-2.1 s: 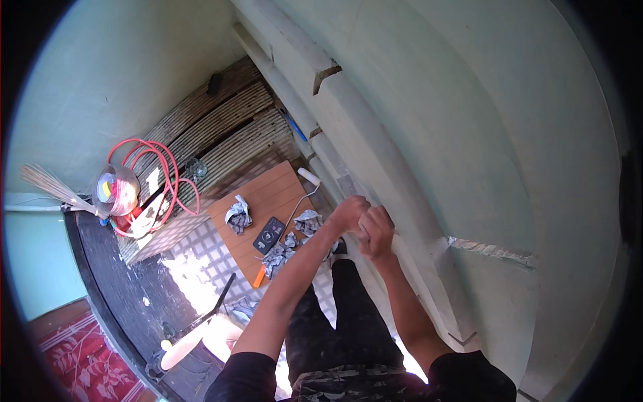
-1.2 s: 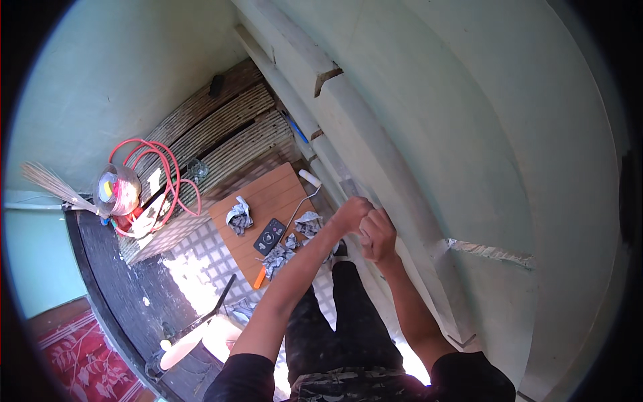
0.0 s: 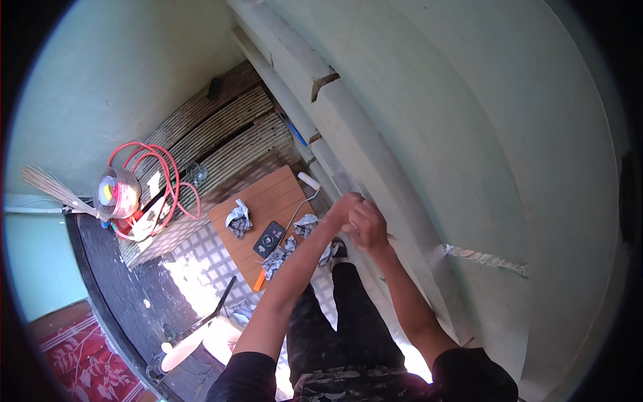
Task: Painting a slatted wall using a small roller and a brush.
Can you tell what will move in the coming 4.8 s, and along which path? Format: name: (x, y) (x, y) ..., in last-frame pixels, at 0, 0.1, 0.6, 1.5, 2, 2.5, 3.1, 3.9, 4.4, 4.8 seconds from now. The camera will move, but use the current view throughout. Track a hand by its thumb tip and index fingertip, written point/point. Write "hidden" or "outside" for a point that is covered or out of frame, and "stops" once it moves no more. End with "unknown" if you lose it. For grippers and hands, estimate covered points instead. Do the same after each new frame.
right hand: (349, 224)/(361, 225) (349, 228)/(364, 230) (350, 231)/(366, 234) (343, 249)/(361, 243) (346, 236)/(360, 235) (346, 235)/(359, 235) (335, 234)/(354, 230) (342, 232)/(360, 232) (339, 235)/(358, 235) (335, 239)/(356, 235)

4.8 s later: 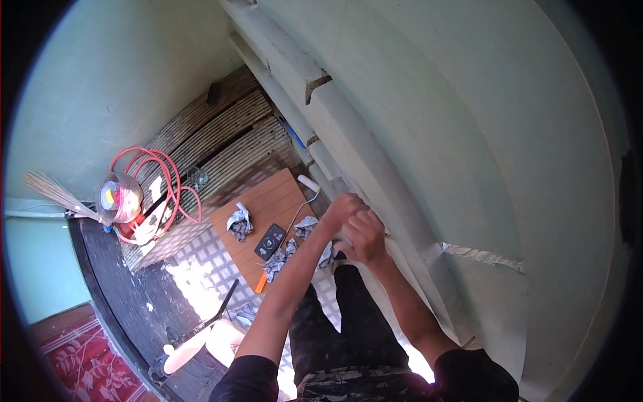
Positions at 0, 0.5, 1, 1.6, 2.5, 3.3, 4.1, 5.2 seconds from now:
metal putty scraper with black and yellow handle: (343, 188) (337, 183) (342, 187) (345, 191) (339, 188) (344, 244) (385, 275) (379, 278)
left hand: (364, 218)/(360, 216) (359, 214)/(354, 210) (362, 218)/(355, 213) (365, 220)/(359, 217) (359, 219)/(353, 216) (359, 277)/(371, 267) (328, 207)/(350, 187) (345, 220)/(351, 190)
right hand: (331, 238)/(353, 234) (330, 225)/(351, 223) (333, 222)/(352, 225) (330, 224)/(350, 228) (326, 236)/(349, 235) (356, 275)/(367, 251) (388, 296)/(394, 279) (382, 300)/(387, 284)

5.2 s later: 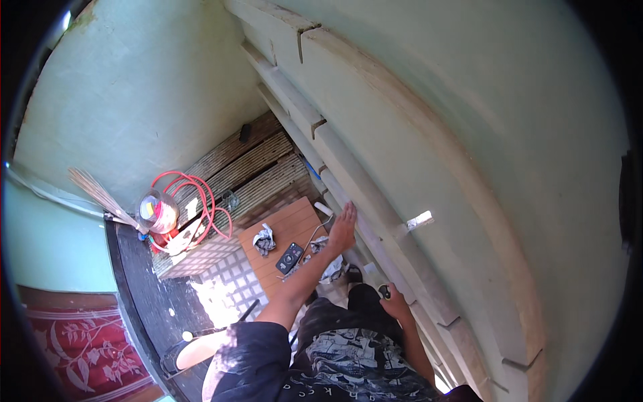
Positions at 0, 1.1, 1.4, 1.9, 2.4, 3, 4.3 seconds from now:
metal putty scraper with black and yellow handle: (379, 281) (379, 330) (377, 287) (343, 203) stops
left hand: (350, 233)/(352, 207) (365, 271)/(365, 260) (353, 271)/(349, 259) (329, 289)/(320, 278) (333, 290)/(326, 278) stops
right hand: (382, 300)/(386, 287) (370, 342)/(380, 332) (372, 296)/(377, 281) (345, 216)/(343, 207) (348, 218)/(344, 206) (351, 226)/(343, 207) (350, 223)/(344, 202)

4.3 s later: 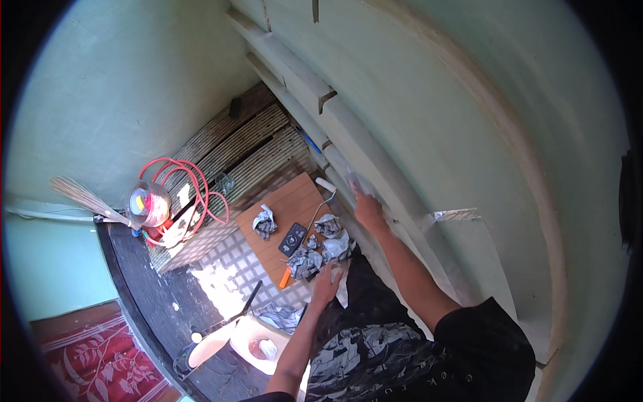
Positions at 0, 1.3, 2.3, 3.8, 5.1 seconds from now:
metal putty scraper with black and yellow handle: (355, 184) (353, 179) (358, 209) (346, 192) (357, 196)
left hand: (341, 273)/(335, 262) (335, 279)/(329, 271) (334, 278)/(327, 269) (340, 179)/(341, 185) (345, 180)/(345, 187)
right hand: (359, 203)/(352, 180) (357, 199)/(350, 177) (355, 217)/(359, 207) (353, 211)/(349, 191) (355, 204)/(362, 210)

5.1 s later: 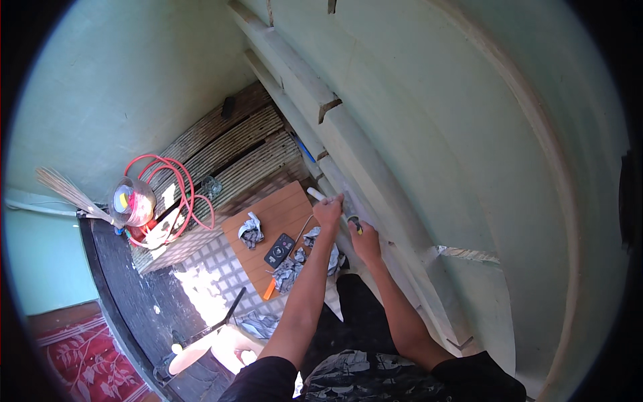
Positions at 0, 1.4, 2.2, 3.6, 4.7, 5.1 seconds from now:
metal putty scraper with black and yellow handle: (351, 213) (348, 198) (339, 188) (343, 197) (342, 195) (339, 192)
left hand: (339, 195)/(339, 202) (334, 182)/(334, 190) (329, 173)/(328, 182) (331, 179)/(329, 188) (329, 180)/(327, 191) (326, 175)/(324, 184)
right hand: (349, 222)/(355, 228) (344, 207)/(350, 214) (337, 197)/(344, 205) (339, 203)/(346, 214) (338, 201)/(347, 211) (335, 197)/(343, 207)

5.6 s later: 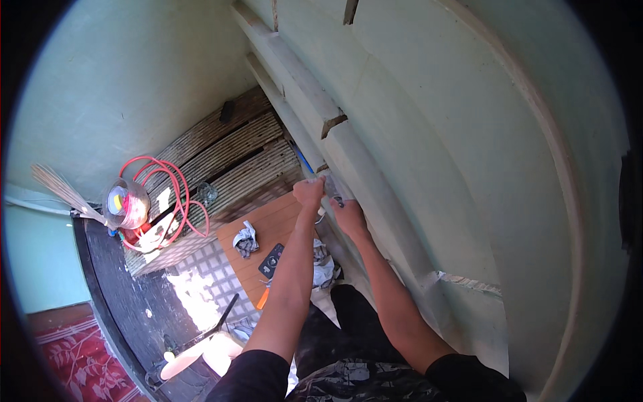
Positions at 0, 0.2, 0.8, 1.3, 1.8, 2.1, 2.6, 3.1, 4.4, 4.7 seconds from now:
metal putty scraper with black and yellow handle: (335, 194) (338, 207) (331, 194) (333, 198) (336, 204) (334, 199) (344, 209) (345, 212) (342, 203) (342, 209)
left hand: (322, 179)/(320, 189) (326, 188)/(324, 197) (322, 182)/(320, 192) (321, 183)/(320, 194) (322, 186)/(321, 197) (322, 182)/(320, 192) (333, 188)/(329, 198) (334, 198)/(331, 208) (331, 192)/(327, 203) (333, 199)/(328, 210)
right hand: (331, 203)/(339, 213) (334, 211)/(343, 221) (331, 204)/(338, 213) (330, 206)/(339, 217) (330, 208)/(339, 218) (330, 206)/(338, 216) (339, 214)/(344, 221) (339, 213)/(345, 223) (335, 207)/(342, 216) (336, 213)/(343, 222)

